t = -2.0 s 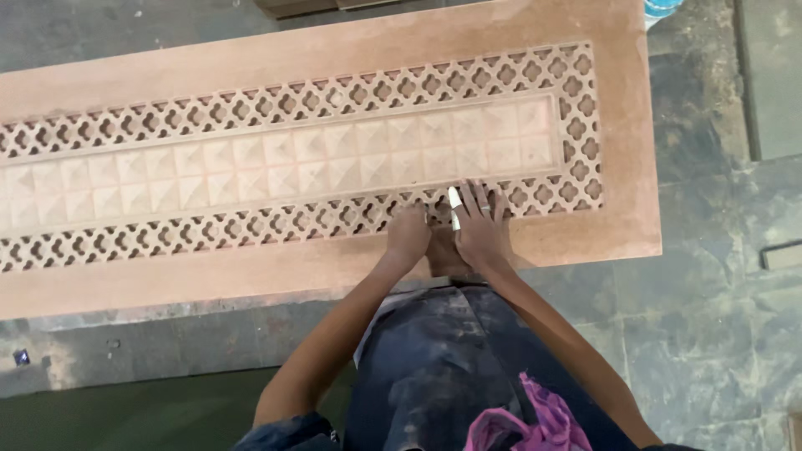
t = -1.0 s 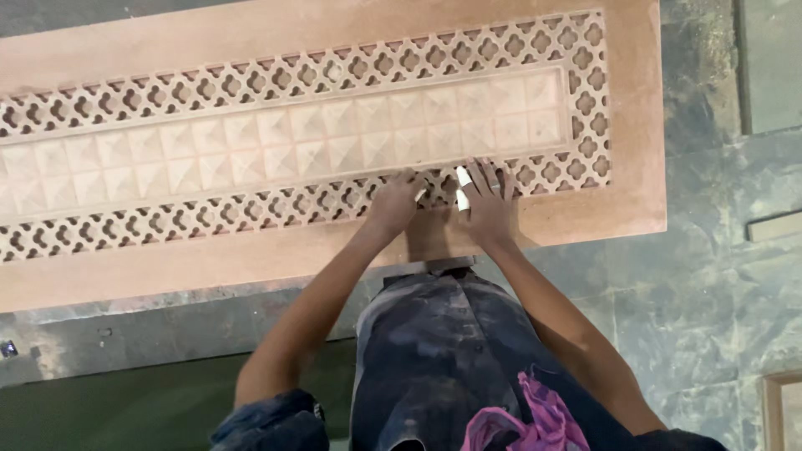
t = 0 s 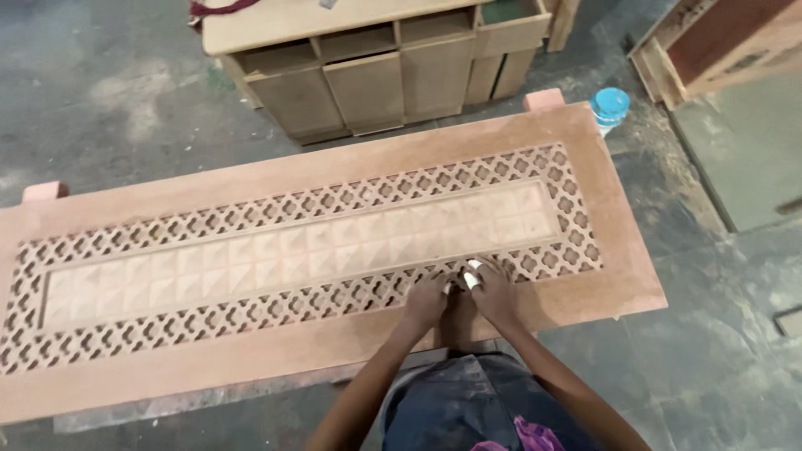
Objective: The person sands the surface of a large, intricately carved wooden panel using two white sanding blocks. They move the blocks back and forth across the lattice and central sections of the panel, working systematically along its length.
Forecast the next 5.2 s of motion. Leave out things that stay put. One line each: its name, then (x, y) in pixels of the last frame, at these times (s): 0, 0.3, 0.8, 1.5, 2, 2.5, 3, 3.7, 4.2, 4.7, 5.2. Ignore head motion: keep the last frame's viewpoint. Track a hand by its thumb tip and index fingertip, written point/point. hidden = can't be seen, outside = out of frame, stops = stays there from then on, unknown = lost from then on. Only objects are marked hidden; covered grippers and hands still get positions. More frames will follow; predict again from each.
small dark sandpaper piece: (460, 281) (454, 284) (475, 269) (444, 277) (446, 274) (456, 282) (449, 274) (452, 264) (456, 264) (477, 253) (466, 278)
left hand: (442, 293)/(453, 276) (455, 287)/(457, 273) (440, 296)/(431, 270) (438, 297)/(422, 274) (441, 292)/(426, 278) (443, 297)/(429, 279) (438, 294)/(422, 281) (437, 296)/(421, 282) (436, 292)/(425, 283) (441, 291)/(431, 284) (458, 294)/(446, 285)
right hand: (474, 281)/(473, 270) (457, 278)/(454, 271) (472, 275)/(469, 269) (468, 281)/(452, 278) (468, 282)/(453, 279) (469, 279)/(455, 274) (478, 279)/(455, 277) (474, 258)/(457, 262) (468, 269)/(457, 266) (481, 254)/(475, 253) (479, 285)/(470, 278)

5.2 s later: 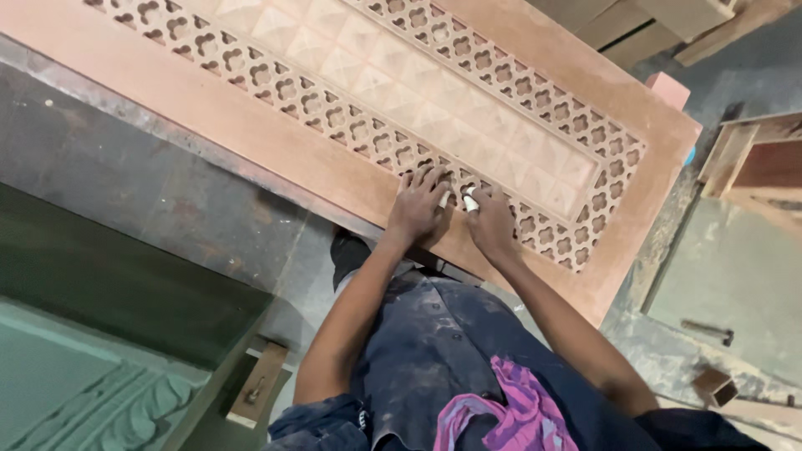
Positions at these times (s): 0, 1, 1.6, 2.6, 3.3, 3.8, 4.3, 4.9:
small dark sandpaper piece: (466, 194) (470, 206) (478, 201) (478, 202) (470, 194) (468, 193) (485, 215) (461, 187)
left hand: (451, 202)/(447, 186) (447, 195)/(445, 178) (447, 196)/(447, 176) (443, 194)/(443, 177) (436, 186)/(442, 171) stops
right hand: (473, 209)/(470, 197) (479, 219)/(477, 212) (491, 218)/(481, 202) (484, 207)/(477, 208) (469, 197)/(468, 200) (463, 199)/(464, 201) (490, 219)/(488, 210) (459, 204)/(459, 196)

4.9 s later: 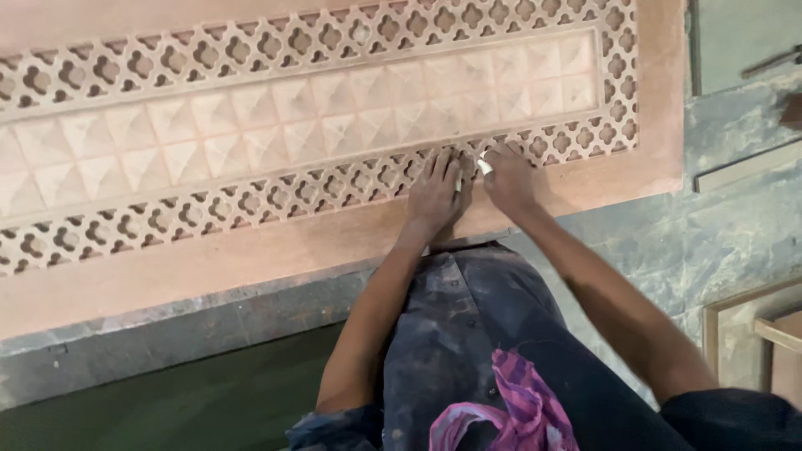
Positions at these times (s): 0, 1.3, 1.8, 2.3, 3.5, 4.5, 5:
small dark sandpaper piece: (480, 159) (490, 153) (491, 164) (507, 181) (532, 175) (516, 174) (509, 172)
left hand: (463, 182)/(457, 160) (467, 181)/(467, 170) (483, 160)/(490, 157) (504, 180)/(518, 174) (528, 185)/(535, 170) (519, 188)/(530, 172) (506, 181)/(511, 166)
right hand: (490, 175)/(484, 168) (497, 163)/(489, 151) (499, 170)/(497, 163) (512, 183)/(508, 178) (537, 172)/(535, 172) (519, 166)/(512, 163) (519, 168)/(512, 165)

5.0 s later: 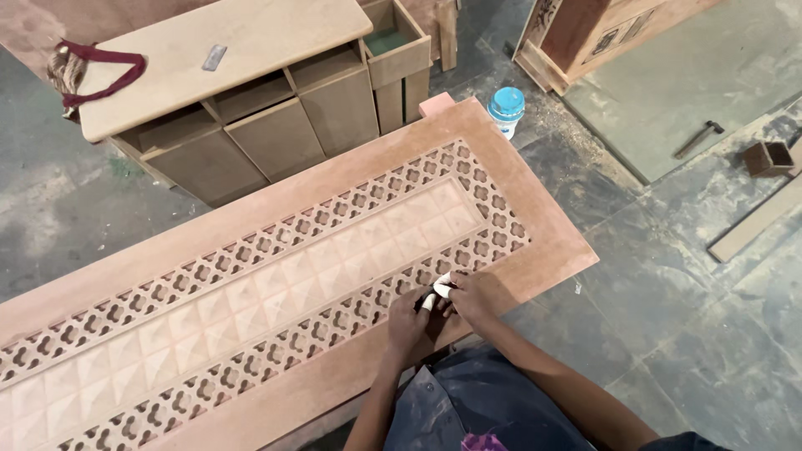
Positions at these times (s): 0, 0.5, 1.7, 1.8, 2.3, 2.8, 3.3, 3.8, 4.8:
small dark sandpaper piece: (431, 294) (432, 294) (408, 292) (408, 293) (410, 293) (402, 294) (405, 297) (405, 296) hidden
left hand: (429, 302)/(428, 289) (428, 299)/(432, 293) (399, 302)/(403, 292) (400, 303)/(405, 292) (401, 308)/(400, 299) (383, 310)/(389, 291) (399, 313)/(395, 300) (403, 318)/(399, 301) (405, 318)/(397, 301)
right hand: (441, 288)/(435, 288) (442, 289)/(436, 290) (418, 297)/(408, 283) (417, 299)/(408, 284) (422, 296)/(422, 288) (417, 289)/(411, 275) (411, 286)/(409, 277) (413, 287)/(412, 280) (399, 290)/(394, 282)

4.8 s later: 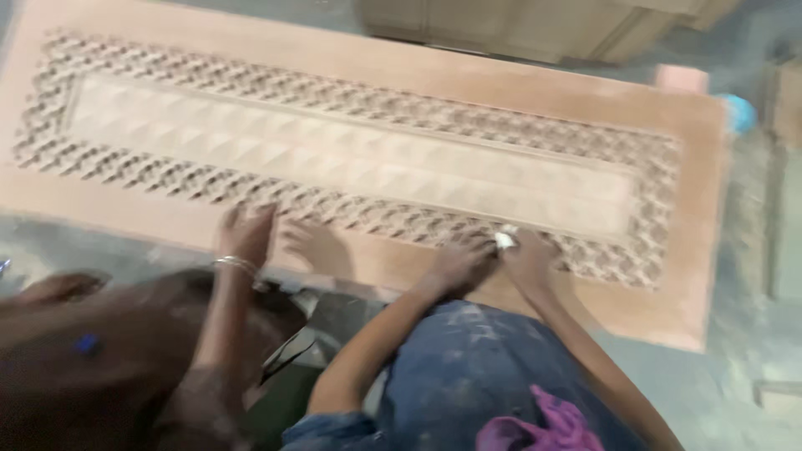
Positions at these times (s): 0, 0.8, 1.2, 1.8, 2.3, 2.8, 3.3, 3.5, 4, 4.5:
left hand: (490, 264)/(495, 245) (484, 267)/(495, 244) (484, 260)/(495, 243) (482, 266)/(489, 247) (467, 250)/(482, 236) (473, 240)/(480, 233) (474, 244)/(472, 241) (461, 244)/(464, 245) (474, 251)/(467, 248) (468, 242)/(466, 237)
right hand: (505, 239)/(505, 229) (649, 292)/(646, 275) (654, 291)/(654, 283) (468, 263)/(463, 252) (546, 204)/(548, 195) (551, 271)/(560, 263) (545, 278)/(561, 263) (541, 275)/(559, 265) (532, 275)/(556, 265) (529, 279)/(554, 266)

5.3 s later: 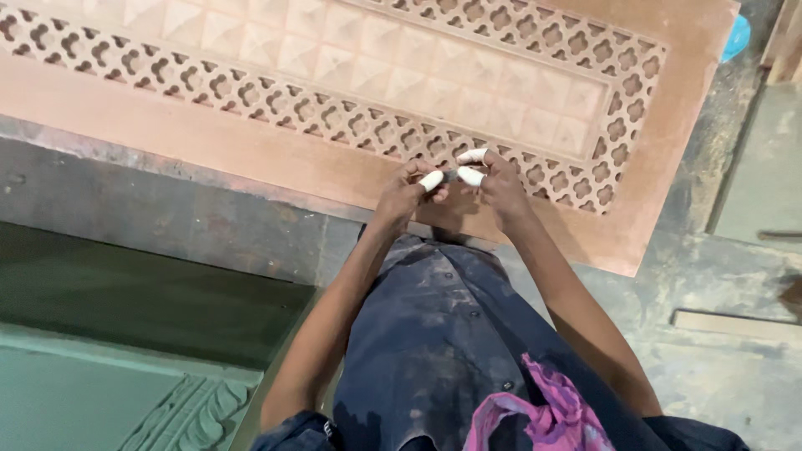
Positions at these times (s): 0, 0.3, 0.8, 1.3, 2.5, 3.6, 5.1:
small dark sandpaper piece: (450, 175) (448, 177) (434, 145) (448, 143) (463, 152) (477, 156) (485, 171)
left hand: (435, 177)/(438, 174) (438, 180)/(445, 160) (395, 149)/(391, 131) (398, 148)/(392, 135) (404, 150)/(395, 133) (405, 152)/(398, 142) (410, 149)/(402, 139)
right hand: (464, 176)/(461, 165) (455, 183)/(448, 177) (450, 156)/(431, 141) (458, 162)/(440, 150) (479, 165)/(459, 150) (477, 175)/(471, 161) (502, 172)/(488, 171)

